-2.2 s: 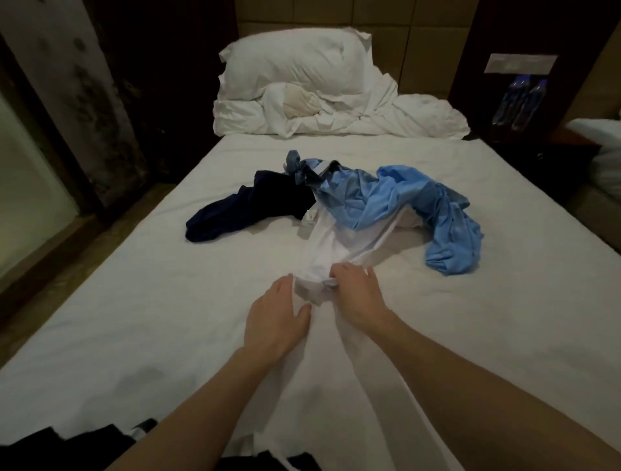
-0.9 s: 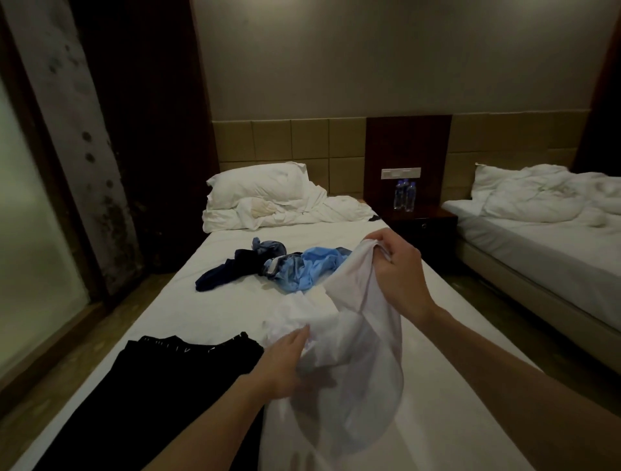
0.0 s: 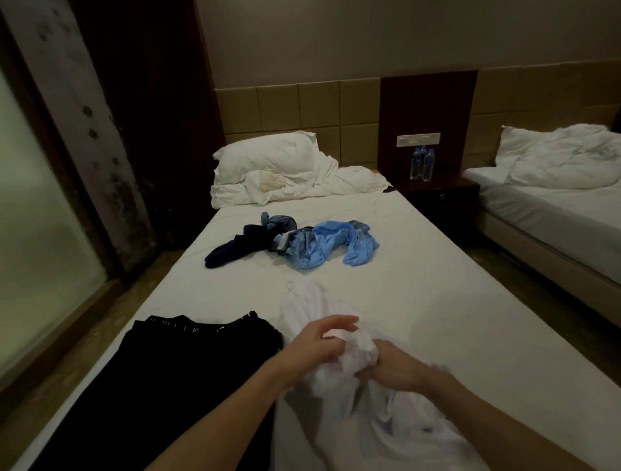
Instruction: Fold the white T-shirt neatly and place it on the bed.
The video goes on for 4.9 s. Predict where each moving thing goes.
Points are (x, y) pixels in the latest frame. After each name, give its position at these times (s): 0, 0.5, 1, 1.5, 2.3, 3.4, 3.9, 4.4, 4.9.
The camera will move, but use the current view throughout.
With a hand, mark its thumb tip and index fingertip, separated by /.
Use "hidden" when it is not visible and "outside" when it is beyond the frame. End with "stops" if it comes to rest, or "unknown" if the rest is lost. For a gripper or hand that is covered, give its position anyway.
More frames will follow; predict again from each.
white Tigger T-shirt: (354, 374) (369, 366) (349, 380) (366, 363) (359, 372) (395, 428) (406, 328) (355, 318) (353, 348)
left hand: (343, 352)/(358, 324) (318, 356)/(307, 358) (327, 299)/(325, 309) (274, 365)/(271, 356) (273, 351)/(276, 330) (144, 191)/(170, 181) outside/(153, 46) (294, 224)/(291, 233) (313, 283)/(311, 286)
right hand: (345, 367)/(339, 344) (400, 359)/(392, 345) (313, 359)/(319, 314) (400, 242)/(398, 260) (342, 282)/(352, 278) (618, 94)/(595, 107) outside (386, 201)/(386, 202) (372, 280)/(373, 281)

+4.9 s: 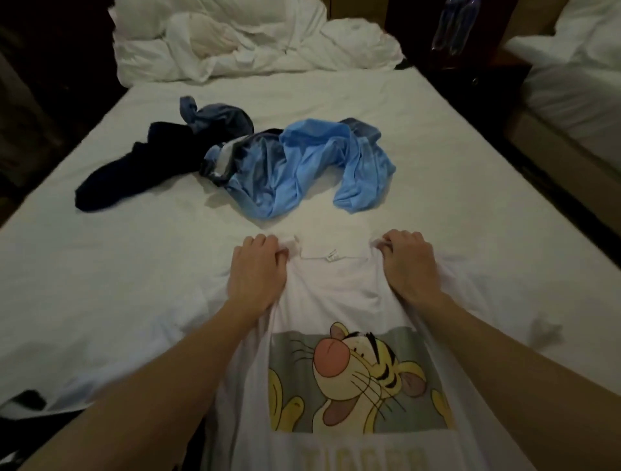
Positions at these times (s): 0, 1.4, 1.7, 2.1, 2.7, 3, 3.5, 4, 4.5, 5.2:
white Tigger T-shirt: (349, 374) (332, 411) (356, 411) outside outside outside outside outside (364, 414) (348, 357)
left hand: (279, 250)/(274, 255) (197, 304)/(195, 282) (367, 345)/(328, 299) outside outside outside outside outside (225, 292)/(232, 328) (255, 257)/(256, 260)
right hand: (386, 243)/(387, 244) (317, 392)/(327, 324) (391, 390)/(380, 356) outside/(537, 470) outside outside outside outside (468, 267)/(466, 323) (390, 256)/(394, 249)

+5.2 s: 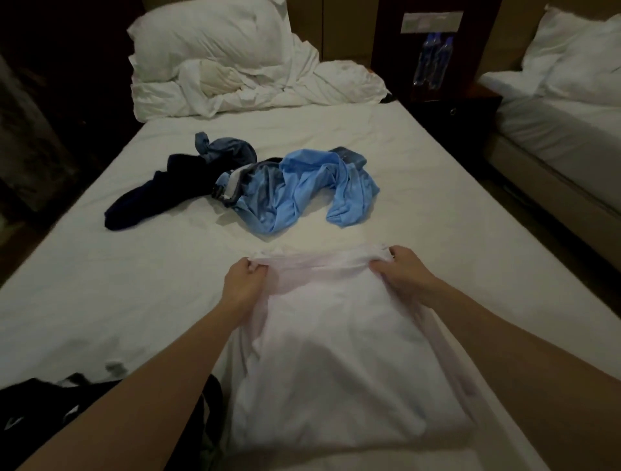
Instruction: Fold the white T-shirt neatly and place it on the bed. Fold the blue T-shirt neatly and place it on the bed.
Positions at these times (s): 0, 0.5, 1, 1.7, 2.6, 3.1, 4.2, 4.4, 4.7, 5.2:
white Tigger T-shirt: (340, 350) (341, 361) outside outside outside (19, 454) stops
light blue and black lettered T-shirt: (299, 186) (299, 186) (299, 186) (299, 186) (299, 186) (299, 186) (303, 213) (281, 316) outside outside
left hand: (260, 265)/(261, 268) (187, 317)/(187, 312) unknown
right hand: (371, 262)/(375, 257) (458, 279)/(449, 281) unknown

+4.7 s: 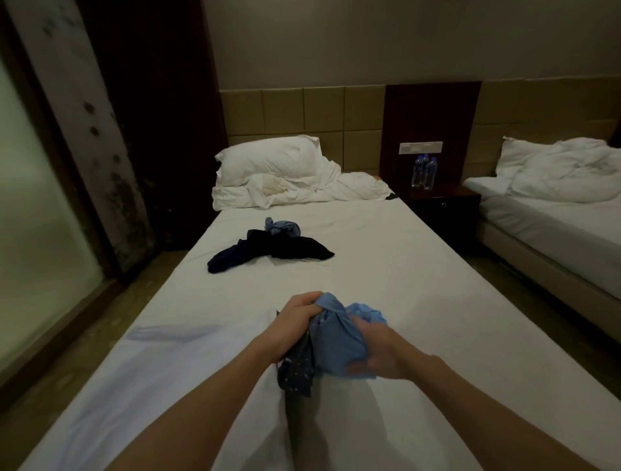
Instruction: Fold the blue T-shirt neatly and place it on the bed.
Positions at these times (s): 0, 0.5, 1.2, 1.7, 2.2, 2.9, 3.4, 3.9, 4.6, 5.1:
light blue and black lettered T-shirt: (330, 340) (336, 415) (366, 394) (382, 383) (383, 388) (391, 410) (407, 414) (427, 387) (370, 309) (353, 338)
left hand: (319, 309)/(336, 311) (336, 345)/(327, 390) (367, 345)/(353, 356) (377, 357)/(380, 299) (368, 320)/(358, 298) (310, 260)/(303, 294) (227, 190)/(228, 219) outside/(96, 64) (282, 163)/(273, 185) (310, 276)/(307, 281)
right hand: (341, 368)/(333, 331) (390, 375)/(403, 377) (368, 378)/(369, 366) (397, 307)/(385, 312) (405, 339)/(404, 324) (426, 315)/(431, 277) (490, 228)/(473, 252) outside (441, 138)/(438, 145) (378, 264)/(381, 272)

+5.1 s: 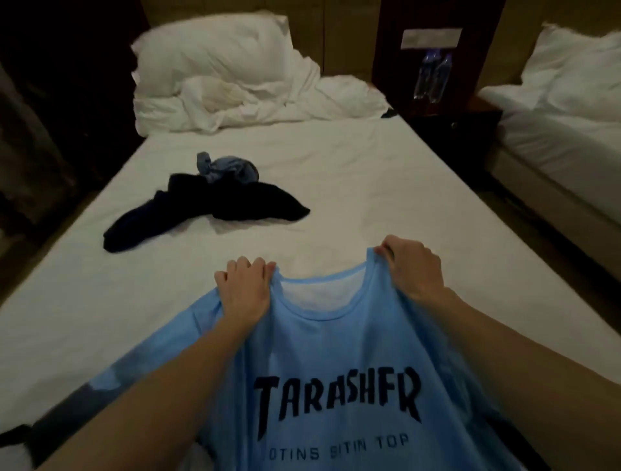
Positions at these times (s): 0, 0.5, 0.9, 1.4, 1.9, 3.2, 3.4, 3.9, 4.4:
light blue and black lettered T-shirt: (340, 384) (338, 394) (345, 412) (370, 429) (350, 444) outside outside outside outside
left hand: (266, 263)/(263, 269) (234, 282)/(233, 283) (182, 380)/(158, 367) (329, 267)/(313, 290) (307, 450)/(287, 369) outside outside outside outside
right hand: (385, 244)/(389, 256) (387, 271)/(396, 272) (451, 342)/(483, 330) (451, 313)/(481, 322) (330, 412)/(324, 370) outside outside outside (499, 457)/(491, 452)

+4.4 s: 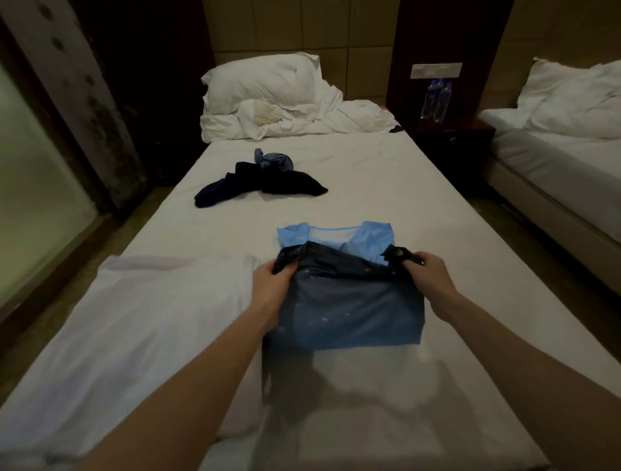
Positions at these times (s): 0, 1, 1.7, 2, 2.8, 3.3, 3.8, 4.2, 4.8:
light blue and black lettered T-shirt: (342, 291) (345, 299) (352, 266) (328, 275) (218, 319) (232, 352) (158, 304) stops
left hand: (297, 261)/(299, 263) (285, 223)/(287, 226) (240, 240)/(237, 226) (88, 244)/(93, 228) (45, 252)/(38, 241) (170, 303)/(176, 275) (228, 224)/(223, 205) (262, 191)/(254, 180) (252, 187)/(246, 177)
right hand: (402, 263)/(400, 266) (373, 212)/(375, 215) (461, 214)/(459, 207) (457, 210)/(452, 202) (202, 229)/(201, 226) (180, 292)/(201, 264) (272, 212)/(281, 192) (284, 179)/(287, 163) (284, 164)/(283, 161)

